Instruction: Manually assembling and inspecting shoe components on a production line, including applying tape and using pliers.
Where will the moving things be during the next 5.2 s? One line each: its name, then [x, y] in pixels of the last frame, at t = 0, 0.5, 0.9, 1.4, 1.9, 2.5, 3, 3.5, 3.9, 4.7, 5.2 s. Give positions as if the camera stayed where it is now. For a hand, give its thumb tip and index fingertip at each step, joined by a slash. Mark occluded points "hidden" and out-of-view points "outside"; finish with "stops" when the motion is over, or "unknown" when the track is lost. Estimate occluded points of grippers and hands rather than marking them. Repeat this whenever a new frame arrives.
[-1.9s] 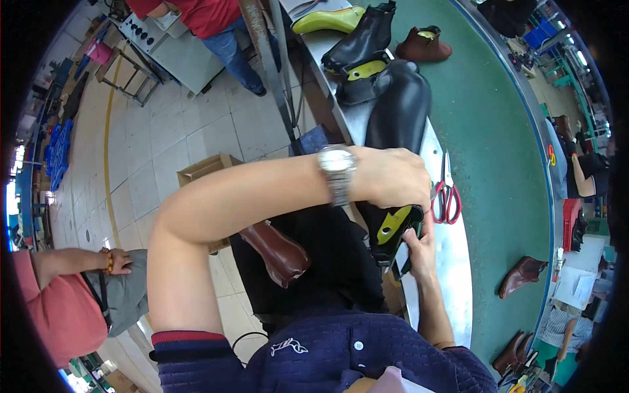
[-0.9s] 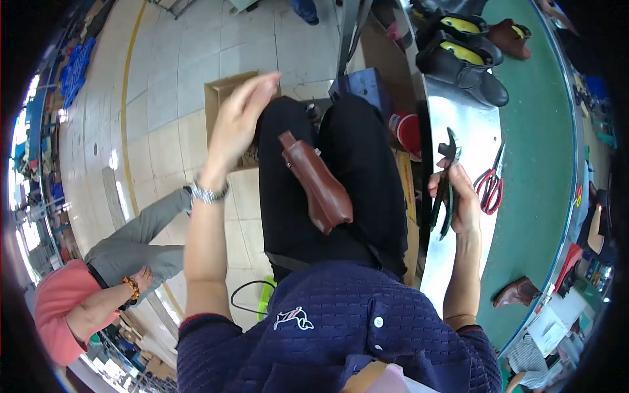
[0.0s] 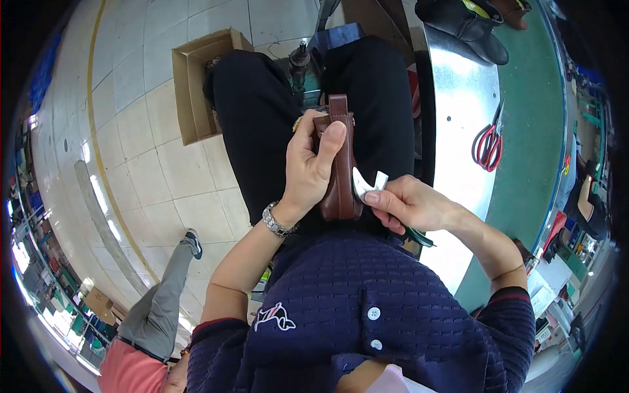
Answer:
black leather ankle boot: [462, 25] [462, 25] [462, 25] [462, 25] [462, 25] [462, 25] [456, 23] [484, 46] [441, 123] [386, 121] [409, 157]
brown leather ankle boot: [339, 162] [337, 153] [332, 134] [338, 142] [352, 189] [445, 160] [511, 176] [526, 192] stops
green-handled lasting pliers: [388, 204] [385, 199] [383, 192] [400, 187] [452, 156] [519, 193] stops
left hand: [338, 124]/[339, 127] [342, 106]/[339, 117] [325, 82]/[333, 95] [323, 106]/[332, 93] [317, 96]/[368, 143] [506, 225]/[485, 197] [446, 17]/outside [505, 66]/[508, 52] unknown
right hand: [368, 189]/[393, 225] [356, 183]/[389, 220] [363, 169]/[380, 213] [387, 188]/[388, 203] [451, 158]/[458, 143] [448, 105]/[438, 73] [529, 206]/[522, 198] [517, 172]/[537, 176] [421, 137]/[471, 97] [366, 192]/[370, 153] [439, 213]/[441, 173]

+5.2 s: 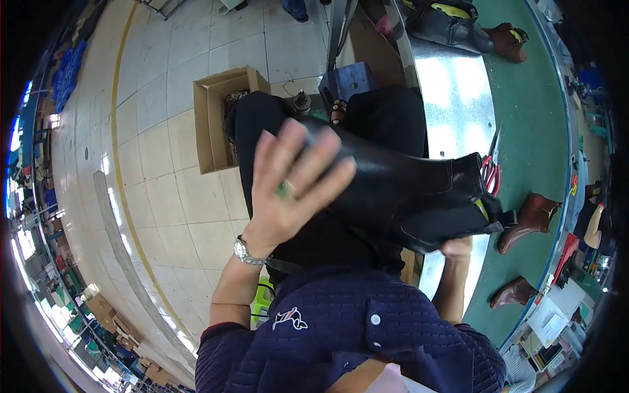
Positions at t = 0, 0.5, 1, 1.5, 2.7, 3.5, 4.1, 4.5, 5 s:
black leather ankle boot: [403, 192] [367, 178] [366, 177] [332, 141] [280, 151] [326, 127] [329, 184] [340, 126] [355, 129]
green-handled lasting pliers: [504, 217] [504, 217] [504, 217] [504, 217] [449, 185] [366, 149] [262, 123] [331, 167] [333, 186]
left hand: [324, 176]/[341, 155] [344, 157]/[308, 91] [340, 140]/[298, 96] [324, 193]/[318, 138] [260, 189]/[265, 162] [331, 208]/[326, 176] [337, 201]/[330, 176] [327, 200]/[332, 167] [337, 202]/[334, 163]
right hand: [430, 245]/[434, 206] [381, 245]/[396, 186] [384, 246]/[399, 199] [344, 231]/[361, 132] [449, 200]/[455, 188] [361, 122]/[338, 160] [227, 108]/[251, 144] [349, 201]/[297, 154] [379, 192]/[303, 176]

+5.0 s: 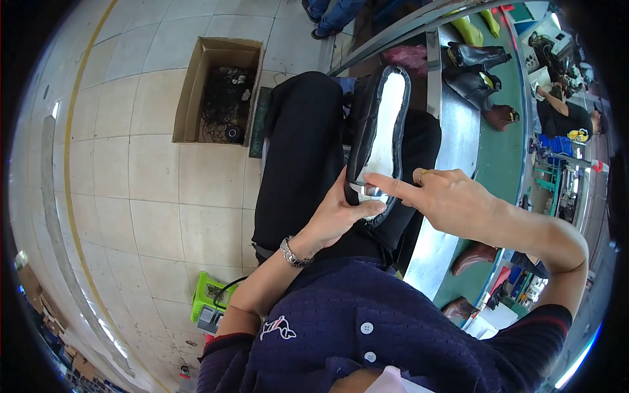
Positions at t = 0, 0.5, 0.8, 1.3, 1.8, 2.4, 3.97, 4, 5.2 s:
black leather ankle boot: [377, 142] [378, 141] [381, 139] [375, 134] [362, 133] [362, 132] [381, 160] [377, 168] [382, 196]
green-handled lasting pliers: [378, 191] [382, 194] [388, 190] [383, 175] [361, 195] [376, 283] [440, 201] [432, 206] [407, 225]
left hand: [382, 207]/[373, 169] [350, 171]/[374, 175] [359, 160]/[382, 164] [366, 168]/[373, 161] [353, 183]/[356, 169] [332, 187]/[336, 176] [370, 218]/[361, 119] [365, 222]/[357, 124] [395, 166]/[381, 165]
right hand: [429, 203]/[372, 176] [421, 196]/[375, 185] [418, 199]/[381, 183] [397, 172]/[371, 138] [391, 184]/[344, 166] [397, 230]/[367, 241] [431, 198]/[420, 184] [419, 214]/[414, 196] [397, 224]/[408, 245]

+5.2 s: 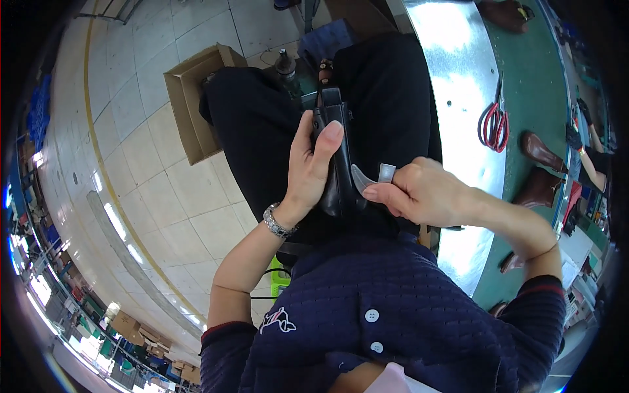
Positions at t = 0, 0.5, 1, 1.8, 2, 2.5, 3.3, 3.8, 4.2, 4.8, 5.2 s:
black leather ankle boot: [341, 162] [347, 157] [336, 143] [336, 167] [338, 166] [351, 158] [334, 154] [332, 158] [332, 158] [324, 150] [332, 146]
green-handled lasting pliers: [391, 187] [395, 177] [448, 133] [463, 150] [463, 150] [463, 150] [456, 139] [416, 172] [384, 184] [373, 167] [383, 180]
left hand: [336, 123]/[336, 122] [342, 116]/[344, 116] [315, 103]/[326, 105] [351, 210]/[332, 180] [353, 210]/[324, 192] [386, 209]/[336, 154] [347, 212]/[316, 159] [330, 117]/[332, 116] [328, 122]/[328, 126] [311, 104]/[317, 120] [319, 99]/[327, 111]
right hand: [367, 193]/[406, 208] [372, 183]/[418, 201] [447, 140]/[451, 133] [314, 145]/[318, 122] [317, 144]/[322, 120] [331, 119]/[332, 101] [450, 141]/[463, 123] [412, 168]/[402, 179] [360, 168]/[399, 204] [337, 164]/[400, 196] [349, 161]/[402, 192]

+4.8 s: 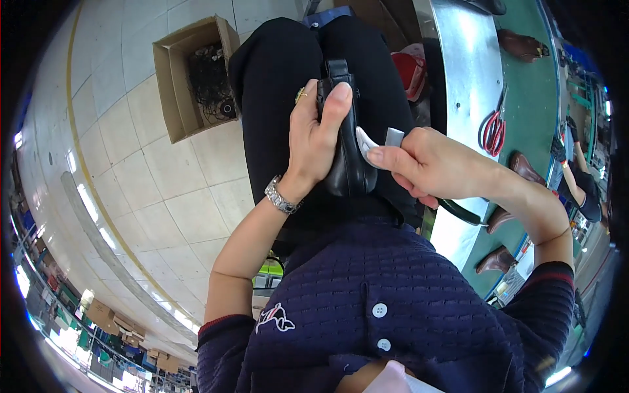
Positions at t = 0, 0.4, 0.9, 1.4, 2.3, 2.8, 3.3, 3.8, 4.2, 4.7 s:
black leather ankle boot: [348, 138] [364, 157] [371, 159] [377, 149] [364, 150] [537, 112] [588, 118] [499, 163] [541, 163] [579, 145]
green-handled lasting pliers: [403, 162] [412, 173] [413, 179] [454, 170] [473, 162] [466, 176] [474, 186] stops
left hand: [346, 87]/[341, 106] [354, 84]/[351, 97] [359, 80]/[355, 96] [367, 76]/[367, 87] [329, 78]/[370, 105] outside/[478, 23] outside/[508, 39] [475, 164]/[495, 119] [514, 111]/[496, 109] [540, 83]/[526, 85]
right hand: [368, 155]/[422, 192] [380, 152]/[422, 188] [378, 170]/[418, 198] [457, 189]/[447, 156] [461, 176]/[478, 147] [466, 180]/[477, 162] [493, 159]/[548, 116] [441, 220]/[476, 186] [461, 228]/[506, 180] [521, 203]/[490, 143]

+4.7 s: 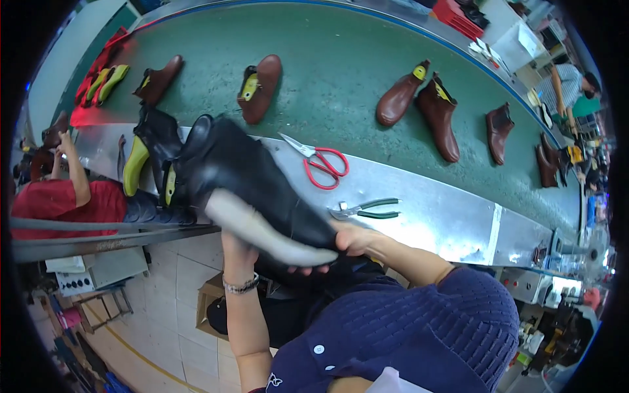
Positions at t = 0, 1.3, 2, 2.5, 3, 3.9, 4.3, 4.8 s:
black leather ankle boot: [255, 196] [374, 44] stops
brown leather ankle boot: [258, 88] [258, 88] [269, 85] [233, 142] [235, 147] stops
black leather ankle boot: [187, 157] [187, 157] [187, 157] [187, 157] [190, 160] [239, 304] [247, 295] [247, 324]
left hand: [233, 194]/[251, 175] [244, 256]/[252, 246] [242, 278]/[247, 265] unknown
right hand: [337, 244]/[292, 244] [365, 71]/[380, 66] [246, 101]/[253, 90] [216, 196]/[218, 184] [177, 212]/[177, 191] [192, 302]/[200, 298] [245, 308]/[224, 293] [287, 281]/[262, 259]

